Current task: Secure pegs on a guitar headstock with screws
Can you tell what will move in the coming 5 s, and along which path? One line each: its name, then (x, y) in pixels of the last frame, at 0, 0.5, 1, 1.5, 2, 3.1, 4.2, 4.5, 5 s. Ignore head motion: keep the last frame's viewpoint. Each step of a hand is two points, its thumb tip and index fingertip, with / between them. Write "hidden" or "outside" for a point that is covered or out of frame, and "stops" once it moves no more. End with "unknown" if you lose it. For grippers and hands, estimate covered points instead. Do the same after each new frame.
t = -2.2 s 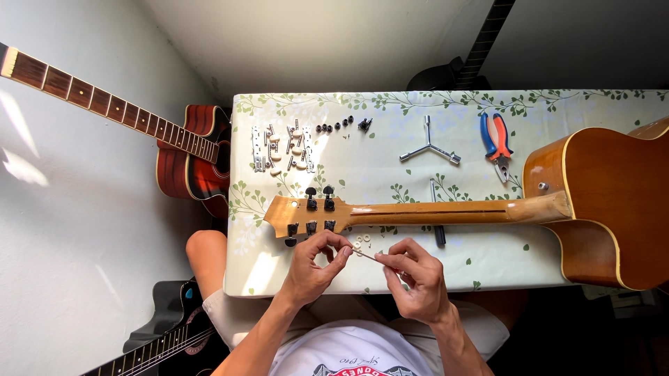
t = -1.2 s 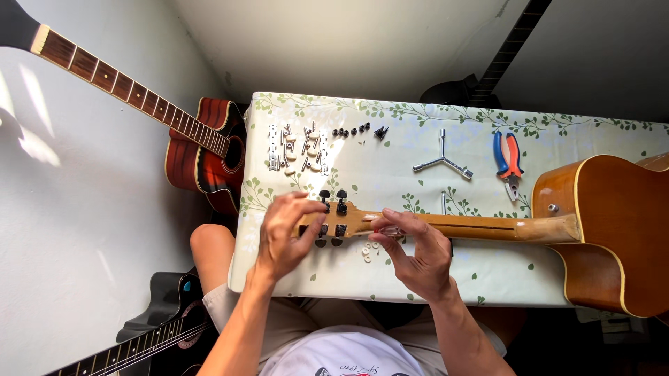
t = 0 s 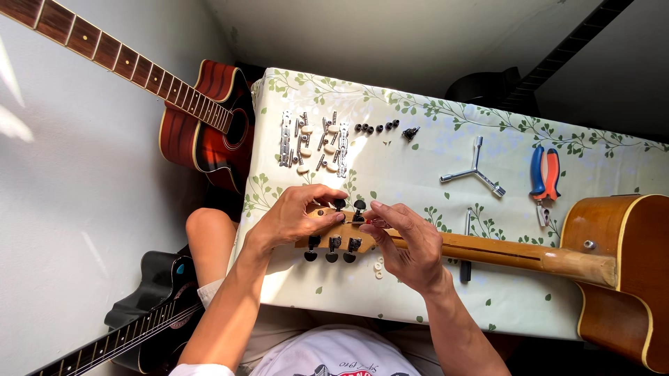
small screwdriver with clear red handle: (368, 221) (358, 221) (359, 227) (358, 234) (355, 237) (353, 237) (347, 236) stops
left hand: (343, 218)/(346, 195) (341, 219)/(345, 195) (340, 220)/(345, 198) (354, 232)/(351, 227) (353, 227)/(351, 228) (350, 223)/(352, 230) (332, 219)/(327, 195) (340, 221)/(324, 217) (340, 235)/(327, 221)
right hand: (368, 226)/(369, 204) (361, 226)/(360, 204) (366, 232)/(358, 220) (331, 240)/(370, 228) (362, 230)/(370, 238) (360, 234)/(376, 243) (370, 241)/(372, 241) (360, 249)/(357, 247) (369, 242)/(365, 233)

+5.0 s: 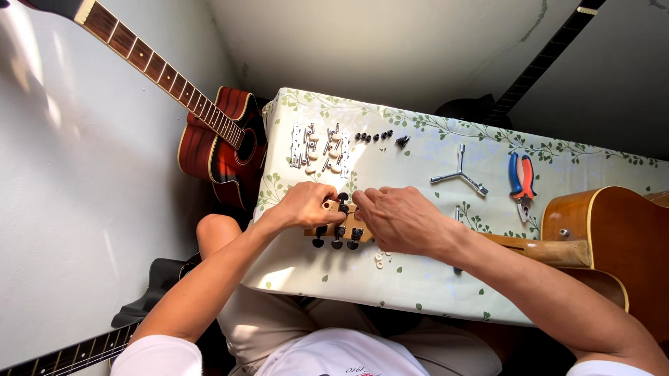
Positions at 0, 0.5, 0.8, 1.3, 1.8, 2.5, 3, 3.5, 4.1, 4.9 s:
right hand: (373, 215)/(369, 210) (379, 219)/(365, 217) (380, 222)/(368, 215) (376, 215)/(365, 212) (370, 214)/(367, 213) (375, 217)/(358, 218) (381, 224)/(363, 208) (381, 216)/(358, 217) (379, 226)/(354, 213) (379, 216)/(370, 208)

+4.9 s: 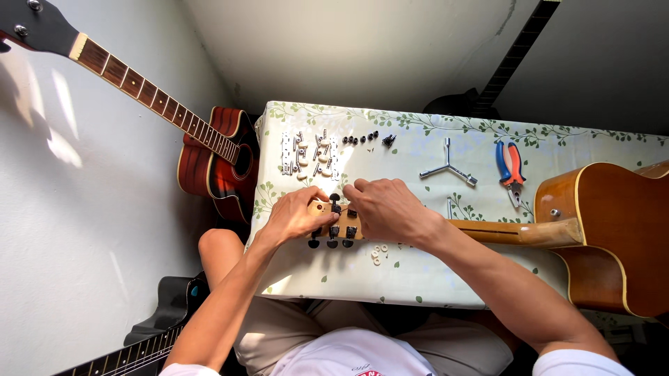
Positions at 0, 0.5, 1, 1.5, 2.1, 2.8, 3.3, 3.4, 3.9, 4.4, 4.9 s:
small screwdriver with clear red handle: hidden (439, 240) (414, 260) (412, 261) (421, 299) (382, 272) (382, 276) (382, 277) (382, 279) (396, 289) (402, 272)
tiny screw: hidden hidden hidden hidden hidden (361, 255) (360, 258) (361, 259) (357, 260) (352, 275) (360, 274)
left hand: (335, 219)/(325, 207) (311, 228)/(304, 230) (309, 231)/(304, 233) (323, 257)/(324, 255) (383, 277)/(384, 285) (354, 254)/(359, 256) (355, 257)/(359, 263) (355, 257)/(359, 265) (352, 258)/(355, 261) (350, 273)/(348, 274) (358, 274)/(352, 275)
right hand: (367, 211)/(359, 205) (440, 248)/(430, 248) (402, 251)/(402, 248) (400, 252)/(399, 251) (390, 283)/(389, 282) (391, 288)/(373, 257) (387, 289)/(372, 263) (388, 289)/(372, 263) (386, 289)/(367, 262) (393, 289)/(381, 282) (398, 273)/(397, 263)

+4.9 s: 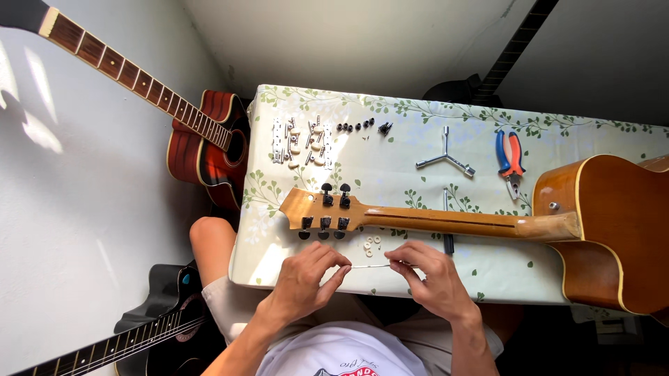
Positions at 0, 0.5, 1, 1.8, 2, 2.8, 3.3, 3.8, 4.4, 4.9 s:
small screwdriver with clear red handle: (393, 264) (428, 181) (401, 120) (398, 245) (405, 248) (428, 253) (419, 252) (391, 250) (414, 272) (400, 263)
black tuning peg: (385, 128) (385, 128) (387, 126) (356, 249) (302, 200) (306, 191) (310, 195) stops
tiny screw: (350, 266) hidden hidden hidden hidden hidden hidden hidden hidden (365, 246)
left hand: (348, 266)/(342, 267) (364, 251)/(364, 248) (352, 272)/(354, 264) (352, 253)/(348, 251) (303, 205)/(304, 201) (308, 193)/(302, 183) (320, 202)/(313, 192) (332, 233)/(332, 228) (379, 256)/(382, 259) (360, 250)/(363, 252)
right hand: (389, 265)/(388, 255) (415, 176)/(414, 170) (399, 123)/(393, 127) (368, 250)/(365, 243) (380, 246)/(374, 238) (402, 252)/(395, 244) (405, 246)/(405, 240) (385, 248)/(382, 245) (384, 260)/(382, 254) (387, 269)/(382, 240)

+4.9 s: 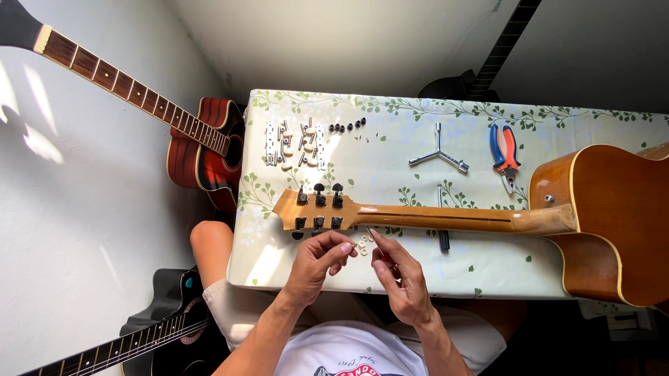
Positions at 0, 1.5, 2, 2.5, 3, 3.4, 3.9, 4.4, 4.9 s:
small screwdriver with clear red handle: (389, 260) (372, 267) (373, 264) (372, 218) (358, 190) (353, 182) (322, 180) (311, 180) (301, 182)
tiny screw: (354, 244) (343, 250) (332, 225) (323, 201) (295, 182) hidden hidden hidden hidden
left hand: (350, 248)/(353, 250) (341, 252)/(343, 252) (359, 264)/(361, 260) (283, 203)/(282, 196) (293, 188)/(296, 170) (297, 191)/(301, 178) stops
right hand: (376, 266)/(371, 238) (373, 274)/(367, 266) (376, 272)/(369, 261) (369, 224)/(372, 218) (358, 198)/(364, 185) (356, 185)/(364, 170) (324, 180)/(320, 176) (314, 179)/(311, 179) (306, 178)/(303, 179)

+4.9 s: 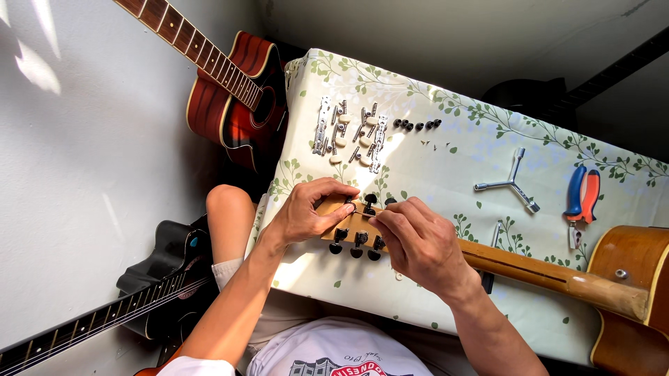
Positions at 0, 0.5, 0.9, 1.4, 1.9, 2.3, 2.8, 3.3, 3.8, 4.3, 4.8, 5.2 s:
small screwdriver with clear red handle: (372, 218) (359, 222) (364, 228) (366, 227) (364, 227) (359, 223) (368, 226) (370, 225) (372, 223) (371, 226) (378, 223) (367, 230)
left hand: (353, 210)/(360, 194) (350, 210)/(357, 203) (347, 218)/(357, 208) (350, 220)/(358, 214) (349, 219)/(358, 192) (348, 221)/(358, 189) (349, 218)/(358, 186) (348, 218)/(357, 186) (348, 219)/(356, 187) stops
right hand: (380, 215)/(376, 216) (370, 230)/(372, 235) (368, 231)/(377, 232) (372, 235)/(382, 231) (365, 230)/(379, 231) (367, 225)/(376, 233) (376, 223)/(393, 227) (383, 224)/(391, 228) (382, 228)/(389, 230) (379, 233)/(386, 230) (366, 227)/(387, 224) (383, 229)/(385, 234)

